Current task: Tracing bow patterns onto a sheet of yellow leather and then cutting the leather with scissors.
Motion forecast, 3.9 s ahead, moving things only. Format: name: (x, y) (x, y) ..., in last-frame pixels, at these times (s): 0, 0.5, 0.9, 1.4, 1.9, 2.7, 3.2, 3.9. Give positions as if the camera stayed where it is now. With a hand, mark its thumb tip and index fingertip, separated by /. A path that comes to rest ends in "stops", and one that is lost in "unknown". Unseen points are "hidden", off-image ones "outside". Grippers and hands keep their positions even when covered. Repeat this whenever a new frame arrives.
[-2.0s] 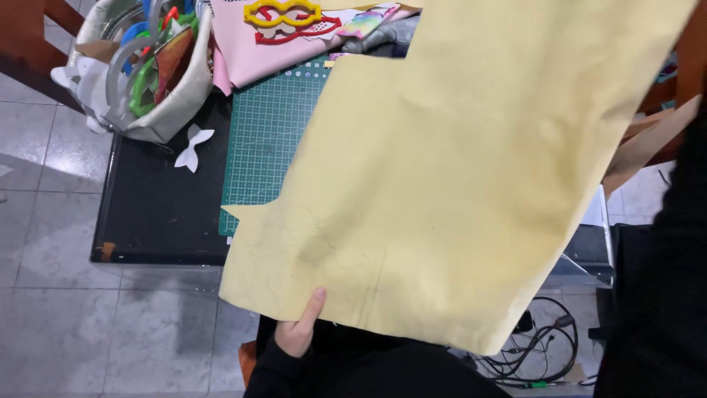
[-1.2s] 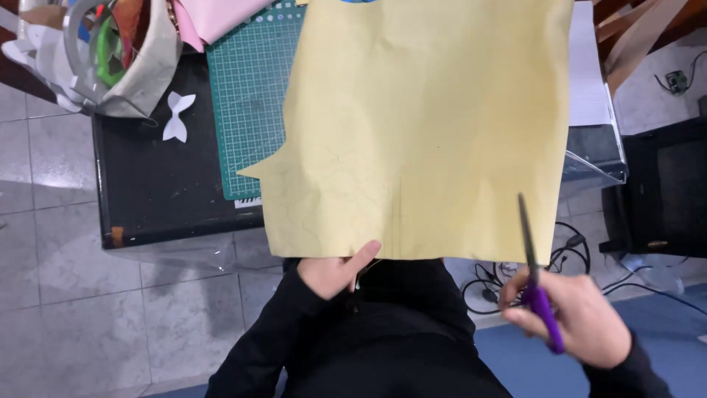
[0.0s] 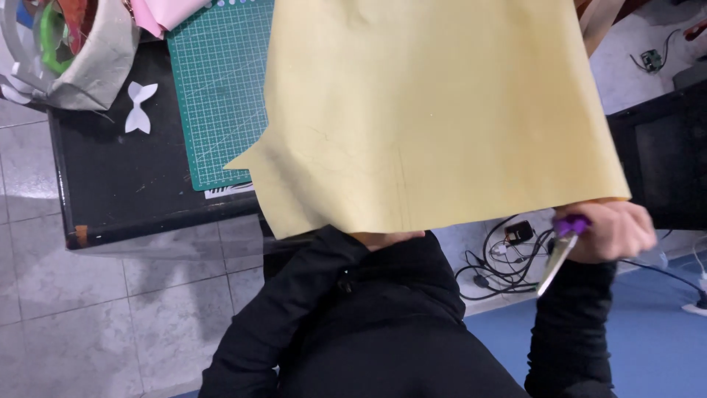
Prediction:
yellow leather sheet: (431, 111) (432, 118) (423, 124) (421, 134) (423, 133) (427, 135) stops
purple-handled scissors: (564, 241) (578, 257) (457, 297) (424, 261) (425, 255) (429, 250) (433, 245) (434, 246)
left hand: (426, 253)/(429, 202) (407, 260)/(404, 226) (410, 223)/(403, 223) (408, 226)/(405, 221) (411, 224)/(410, 222) (415, 233)/(408, 220) (421, 237)/(410, 229) (418, 221)/(417, 239)
right hand: (575, 186)/(577, 207) (595, 215)/(591, 235) (450, 327)/(454, 316) (410, 286)/(409, 279) (410, 282)/(414, 280) (414, 276)/(418, 279) (419, 271)/(423, 276) (420, 269)/(425, 276)

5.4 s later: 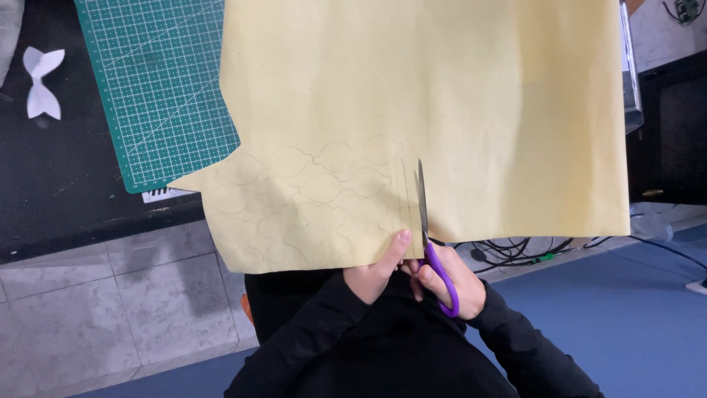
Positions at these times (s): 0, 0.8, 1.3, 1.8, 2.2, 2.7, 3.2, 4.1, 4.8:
yellow leather sheet: (418, 128) (411, 132) (403, 127) (408, 130) (408, 131) (410, 131) (411, 128) (406, 132) (407, 134)
purple-handled scissors: (426, 240) (477, 237) (448, 221) (451, 218) (450, 217) (453, 217) (453, 223) (421, 248) (417, 250)
left hand: (419, 232)/(413, 244) (410, 247)/(421, 253) (397, 247)/(407, 256) (400, 257)/(380, 223) (402, 259)/(381, 224) (401, 260)/(382, 225) (391, 257)/(370, 218) (389, 252)/(373, 228) (391, 250)/(395, 254)
right hand: (422, 265)/(415, 276) (505, 265)/(512, 270) (472, 234)/(485, 246) (476, 242)/(492, 230) (481, 247)/(498, 226) (485, 248)/(501, 227) (478, 252)/(498, 245) (438, 274)/(431, 289) (402, 281)/(396, 284)

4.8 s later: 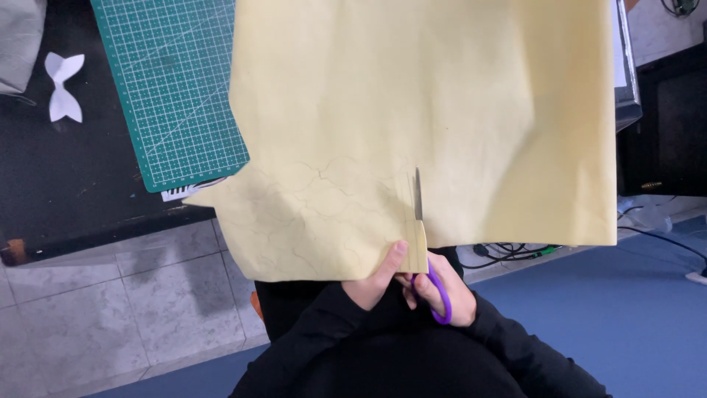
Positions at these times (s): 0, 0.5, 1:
left hand: (401, 246)/(405, 250) (405, 251)/(412, 252) (403, 252)/(414, 265)
right hand: (413, 276)/(406, 280) (420, 257)/(404, 280) (410, 259)/(402, 274)

